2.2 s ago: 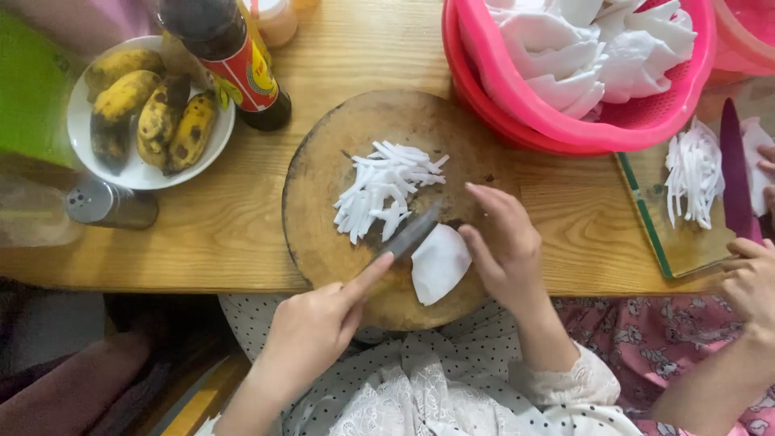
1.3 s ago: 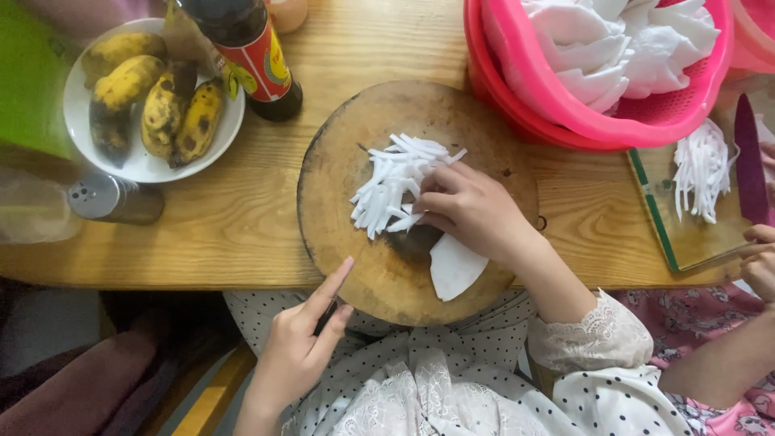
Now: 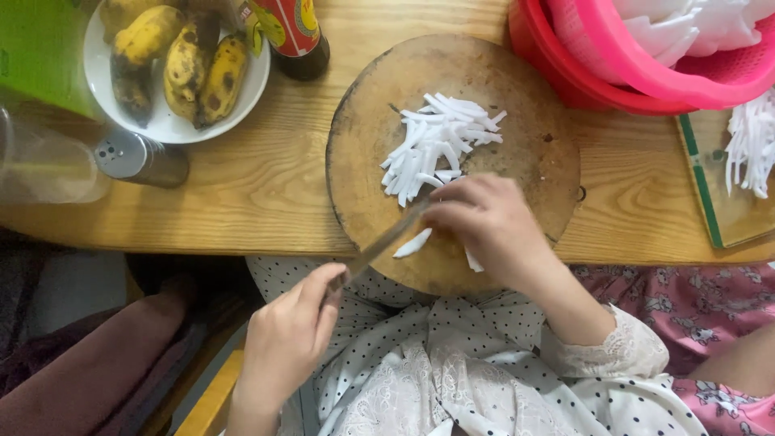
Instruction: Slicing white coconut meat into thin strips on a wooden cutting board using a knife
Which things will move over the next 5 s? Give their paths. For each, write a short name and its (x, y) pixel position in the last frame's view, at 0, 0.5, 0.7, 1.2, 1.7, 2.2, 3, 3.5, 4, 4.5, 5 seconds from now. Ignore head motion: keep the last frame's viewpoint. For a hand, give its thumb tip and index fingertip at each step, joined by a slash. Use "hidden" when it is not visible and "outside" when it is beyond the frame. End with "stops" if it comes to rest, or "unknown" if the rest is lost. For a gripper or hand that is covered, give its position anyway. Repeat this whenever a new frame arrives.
kitchen knife with black handle: (367, 257) (371, 279) (373, 277) (380, 275) (375, 262) (369, 268) (366, 270) (345, 257) (345, 255) (344, 252) (396, 250)
flat slab of white coconut meat: (475, 259) (475, 259) (475, 259) (475, 259) (475, 259) (475, 259) (475, 259) (475, 259) (475, 259) (475, 259) (489, 225)
left hand: (331, 297)/(339, 271) (347, 295)/(351, 288) (349, 297)/(352, 288) (340, 304)/(354, 293) (362, 287)/(354, 289) (352, 301)/(342, 298) (353, 302)/(339, 301) (337, 289)/(333, 282) (335, 290)/(332, 285) (336, 286)/(333, 281) (387, 281)/(394, 248)
right hand: (428, 224)/(425, 212) (368, 204)/(362, 146) (368, 210)/(359, 152) (359, 217)/(351, 160) (432, 181)/(428, 175) (418, 244)/(428, 242) (436, 261)/(455, 252) (437, 265)/(439, 259) (437, 228)/(431, 224) (438, 165)/(440, 163) (493, 234)/(494, 219)

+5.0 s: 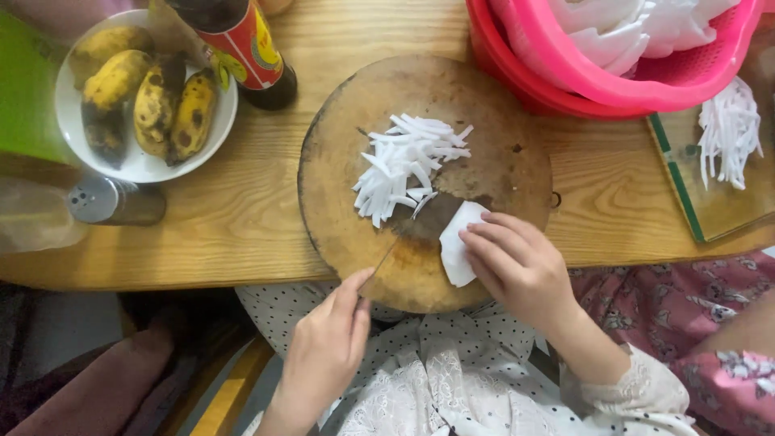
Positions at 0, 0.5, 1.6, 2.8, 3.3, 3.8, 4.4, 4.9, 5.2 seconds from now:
kitchen knife with black handle: (373, 274) (431, 261) (432, 275) (397, 282) (386, 288) (367, 284) (385, 280) (378, 274) (350, 267)
flat slab of white coconut meat: (460, 243) (461, 245) (472, 238) (464, 251) (480, 230) stops
thick strip of coconut meat: hidden hidden (456, 219) hidden hidden hidden hidden (437, 257) (447, 238)
left hand: (365, 306)/(370, 272) (408, 317)/(423, 261) (405, 317)/(456, 262) (395, 304)/(400, 237) (384, 315)/(382, 239) (370, 313)/(359, 242) (386, 312)/(378, 242) (380, 303)/(370, 231) (355, 295)/(333, 227)
right hand: (465, 252)/(465, 237) (464, 253)/(466, 240) (465, 252)/(468, 242) (473, 243)/(470, 235) (432, 250)/(420, 199) (401, 243)/(394, 234) (414, 246)/(405, 230) (412, 239)/(418, 233) (437, 222)/(406, 193)

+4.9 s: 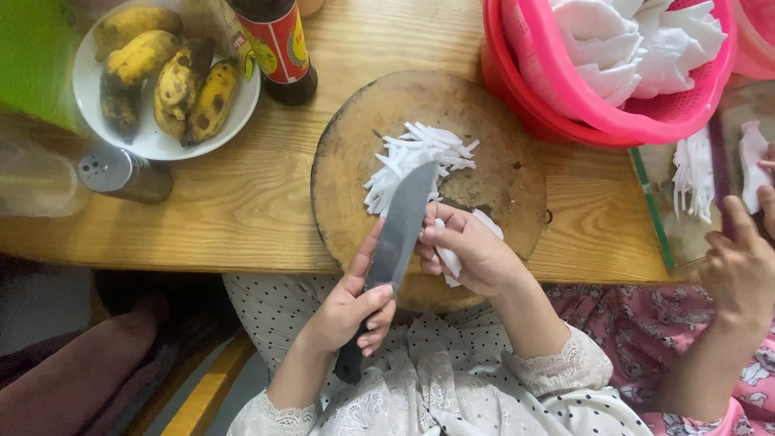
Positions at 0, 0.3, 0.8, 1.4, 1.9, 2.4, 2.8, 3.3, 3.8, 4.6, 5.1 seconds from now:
kitchen knife with black handle: (387, 264) (361, 254) (319, 258) (348, 275) (365, 282) (368, 280) (369, 282) (366, 282) (367, 271) (346, 243) (351, 245)
thick strip of coconut meat: (447, 251) (456, 234) (436, 241) (407, 252) (407, 252) (407, 252) (407, 252) (408, 253) (408, 253) hidden hidden
left hand: (387, 292)/(383, 222) (363, 283)/(348, 215) (326, 286)/(312, 233) (327, 296)/(330, 277) (340, 293)/(337, 307) (313, 311)/(343, 292) (318, 309)/(342, 298) (325, 307)/(347, 281) (352, 291)/(343, 286) (329, 263)/(328, 251) (332, 262)/(338, 230)
right hand: (422, 234)/(427, 229) (445, 220)/(418, 190) (395, 256)/(370, 245) (423, 268)/(413, 237) (368, 216)/(366, 166) (369, 223)/(360, 178) (362, 230)/(351, 184) (362, 232)/(349, 176) (401, 291)/(398, 268) (434, 194)/(440, 181) (409, 194)/(402, 192)

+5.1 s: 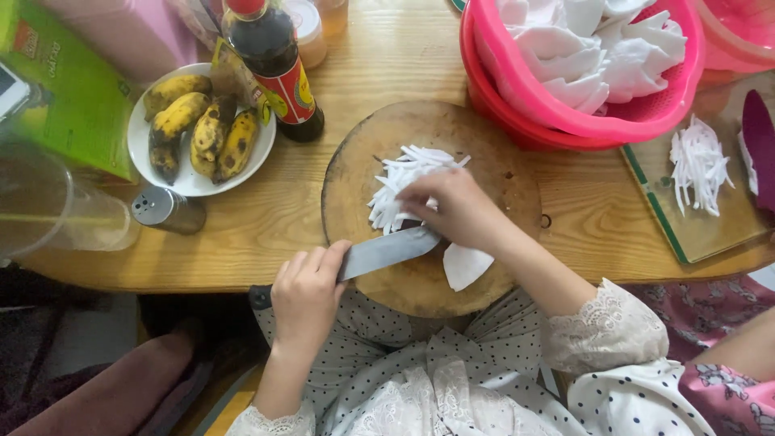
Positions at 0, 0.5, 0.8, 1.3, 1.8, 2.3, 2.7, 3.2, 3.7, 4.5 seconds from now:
kitchen knife with black handle: (358, 259) (368, 263) (403, 258) (413, 267) (417, 302) (422, 305) (428, 291) (423, 276) (416, 287) (401, 258)
flat slab of white coconut meat: (466, 263) (469, 249) (467, 249) (464, 236) (469, 234) (471, 234) (477, 231) (463, 241) (466, 246) (463, 251)
left hand: (342, 277)/(345, 246) (382, 293)/(372, 265) (407, 288)/(410, 262) (392, 321)/(402, 272) (389, 351)/(434, 293) (400, 348)/(441, 296) (407, 330)/(450, 276) (412, 324)/(423, 269) (388, 342)/(428, 288) (391, 285)/(408, 233)
right hand: (404, 208)/(397, 206) (484, 234)/(482, 224) (475, 277)/(457, 236) (458, 267)/(454, 247) (462, 260)/(454, 252) (460, 261)/(456, 252) (464, 258)/(457, 252) (457, 265)/(459, 246) (459, 268)/(462, 249) (461, 271)/(463, 254)

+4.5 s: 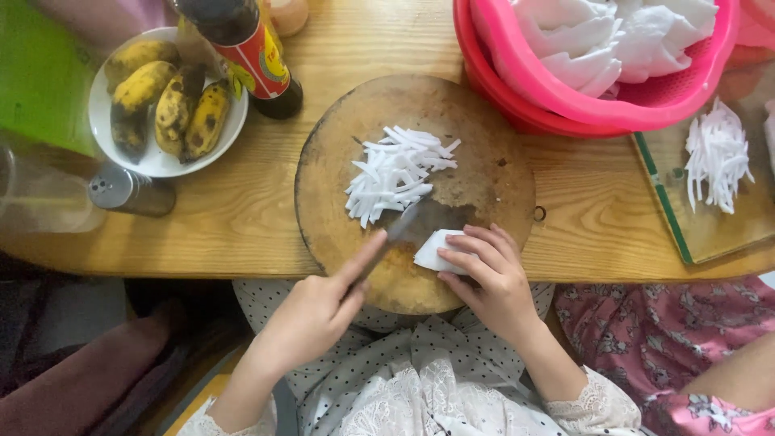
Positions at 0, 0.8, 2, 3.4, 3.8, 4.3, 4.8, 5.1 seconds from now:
kitchen knife with black handle: (374, 258) (392, 298) (401, 287) (381, 281) (369, 269) (401, 278) (399, 294) (400, 295)
flat slab of white coconut meat: (443, 251) (462, 246) (467, 241) (468, 249) (471, 250) (477, 246) stops
left hand: (361, 287)/(383, 229) (349, 342)/(411, 295) (361, 333)/(421, 283) (374, 304)/(389, 246) (365, 291)/(370, 233) (388, 322)/(410, 280) (361, 337)/(415, 297) (359, 345)/(418, 298)

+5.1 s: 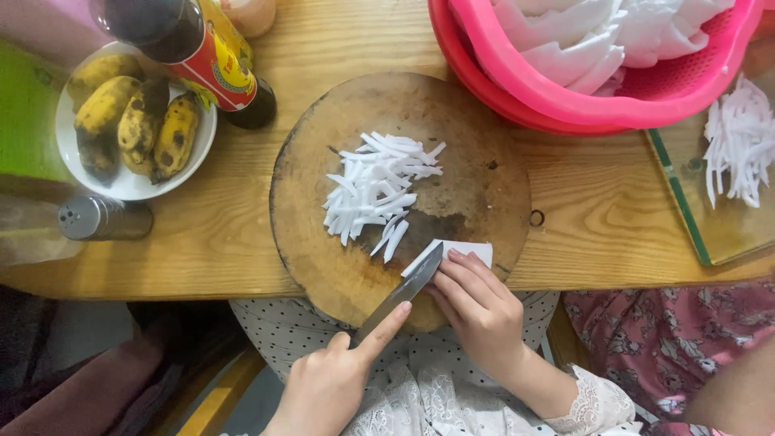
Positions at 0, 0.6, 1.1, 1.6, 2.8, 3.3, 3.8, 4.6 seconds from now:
kitchen knife with black handle: (385, 310) (399, 288) (393, 290) (413, 274) (382, 325) (355, 309) (393, 279) (395, 305)
flat slab of white coconut meat: (459, 257) (468, 251) (469, 250) (475, 258) (436, 277) (437, 264) (457, 261) (468, 252)
left hand: (343, 363)/(404, 312) (361, 332)/(423, 281) (362, 329)/(413, 277) (390, 306)/(431, 259) (364, 342)/(380, 319) (348, 341)/(352, 287) (362, 332)/(392, 287) (348, 360)/(412, 306)
right hand: (429, 282)/(433, 274) (436, 280)/(438, 276) (433, 273)/(438, 267) (432, 277)/(435, 271) (398, 237)/(389, 211) (440, 278)/(446, 265) (445, 276)/(439, 269) (452, 274)/(442, 276)

